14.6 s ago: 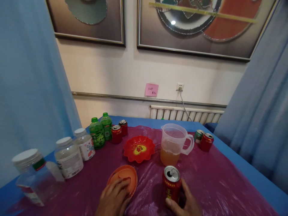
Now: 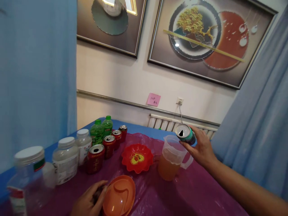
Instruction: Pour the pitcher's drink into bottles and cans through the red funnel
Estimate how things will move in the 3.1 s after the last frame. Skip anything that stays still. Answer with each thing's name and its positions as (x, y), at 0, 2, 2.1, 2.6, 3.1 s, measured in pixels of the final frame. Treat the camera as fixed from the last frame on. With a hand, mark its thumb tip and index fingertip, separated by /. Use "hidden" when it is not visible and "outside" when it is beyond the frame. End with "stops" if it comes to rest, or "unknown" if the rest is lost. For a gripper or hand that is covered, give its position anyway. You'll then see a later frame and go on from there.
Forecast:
green drink can: (186, 134) (105, 161) stops
clear plastic pitcher: (171, 158) (171, 158) (171, 158) (171, 152) (183, 147)
right hand: (181, 141)/(185, 128) (203, 191)/(199, 183) (207, 186)/(203, 179) (206, 158)/(207, 156) (202, 157)/(203, 156)

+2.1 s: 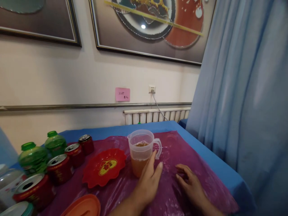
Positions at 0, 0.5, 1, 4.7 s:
clear plastic pitcher: (141, 153) (141, 154) (152, 143) (137, 154)
orange pitcher lid: (82, 208) (82, 208) (82, 208) (100, 207)
left hand: (159, 165)/(156, 153) (159, 139)/(162, 145) (171, 143)/(173, 150) outside
right hand: (178, 175)/(174, 168) (182, 142)/(184, 139) (180, 142)/(181, 140) outside/(144, 206)

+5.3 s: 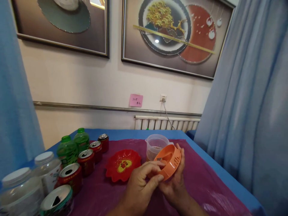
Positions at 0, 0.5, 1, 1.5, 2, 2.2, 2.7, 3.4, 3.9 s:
orange pitcher lid: (167, 162) (164, 137) (157, 140) (157, 141) (156, 144) (157, 144) (157, 144) (156, 145) (154, 145)
left hand: (161, 175)/(162, 180) (150, 190)/(155, 191) (143, 190)/(147, 192) (142, 193)/(147, 192) (141, 190)/(146, 191) (141, 193)/(146, 192) (141, 196)/(146, 194) (142, 200)/(147, 198) (141, 201)/(148, 199)
right hand: (153, 177)/(183, 152) (162, 151)/(161, 126) (156, 150)/(152, 134) (159, 152)/(152, 134) (160, 156)/(151, 137) (159, 156)/(151, 137) (157, 154)/(153, 137) (157, 157)/(152, 139) (150, 146)/(148, 141)

